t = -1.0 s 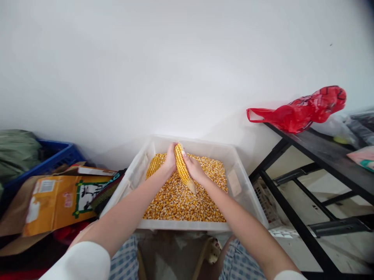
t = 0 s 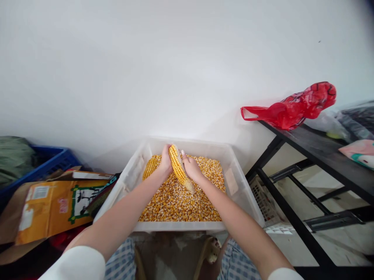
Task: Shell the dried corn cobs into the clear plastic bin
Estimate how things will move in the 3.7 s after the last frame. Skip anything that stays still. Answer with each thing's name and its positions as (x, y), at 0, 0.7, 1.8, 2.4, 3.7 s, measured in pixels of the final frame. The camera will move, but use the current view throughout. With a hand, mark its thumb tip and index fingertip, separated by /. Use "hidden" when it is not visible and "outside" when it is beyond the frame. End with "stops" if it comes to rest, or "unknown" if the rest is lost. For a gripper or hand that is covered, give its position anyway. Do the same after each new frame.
left hand: (172, 145)/(176, 149) (176, 148)/(183, 151) (184, 151)/(186, 154) (184, 149)/(187, 154) (179, 146)/(185, 150)
right hand: (184, 153)/(179, 164) (186, 154)/(179, 166) (186, 152)/(183, 163) (184, 153)/(179, 158) (183, 153)/(181, 155)

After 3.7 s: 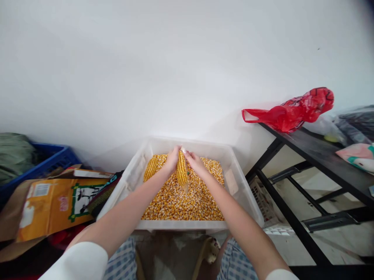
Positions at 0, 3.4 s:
left hand: (181, 146)/(187, 150) (169, 143)/(177, 148)

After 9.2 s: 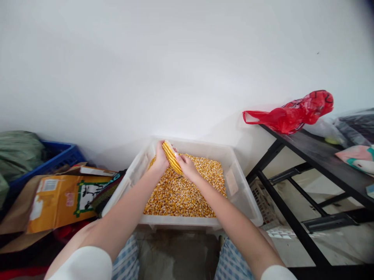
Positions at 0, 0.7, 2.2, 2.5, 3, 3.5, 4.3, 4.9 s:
dried yellow corn cob: (172, 158) (176, 162) (181, 169) (182, 170) (183, 169) (183, 171) (184, 171) (184, 168)
left hand: (164, 141)/(171, 145) (169, 144)/(174, 146) (180, 147)/(181, 151) stops
right hand: (177, 156)/(174, 161) (177, 158)/(176, 165) (182, 155)/(180, 166) (183, 155)/(182, 168) (186, 152)/(183, 164) (184, 154)/(183, 165) (189, 151)/(184, 161) (187, 151)/(181, 160)

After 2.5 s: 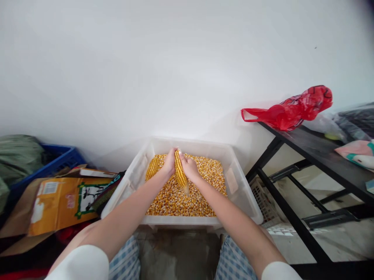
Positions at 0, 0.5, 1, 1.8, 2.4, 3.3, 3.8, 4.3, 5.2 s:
dried yellow corn cob: (181, 170) (182, 169) (183, 171) (183, 171) (183, 168) (182, 158) (181, 161) (181, 160) (181, 166)
right hand: (182, 155)/(181, 168) (184, 152)/(182, 164) (182, 154)/(182, 165) (187, 150)/(183, 161) (185, 151)/(180, 160) (191, 152)/(178, 158) (189, 154)/(179, 156) unknown

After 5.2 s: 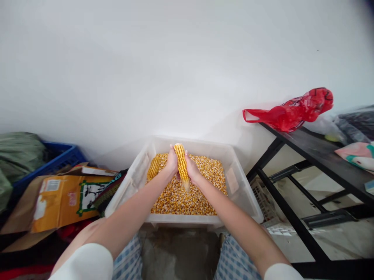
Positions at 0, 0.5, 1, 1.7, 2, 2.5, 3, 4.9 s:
left hand: (172, 144)/(181, 151) (172, 145)/(180, 153) (175, 140)/(185, 148) (183, 145)/(190, 152) (182, 144)/(190, 151) (190, 148)/(194, 152) (184, 145)/(193, 154) (185, 147)/(191, 156)
right hand: (187, 154)/(178, 164) (186, 155)/(178, 164) (191, 146)/(185, 149) (192, 146)/(183, 152) (194, 146)/(185, 150) stops

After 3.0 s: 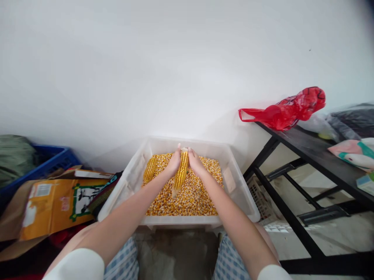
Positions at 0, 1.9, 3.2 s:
left hand: (180, 146)/(190, 154) (181, 148)/(188, 157) (177, 144)/(181, 148)

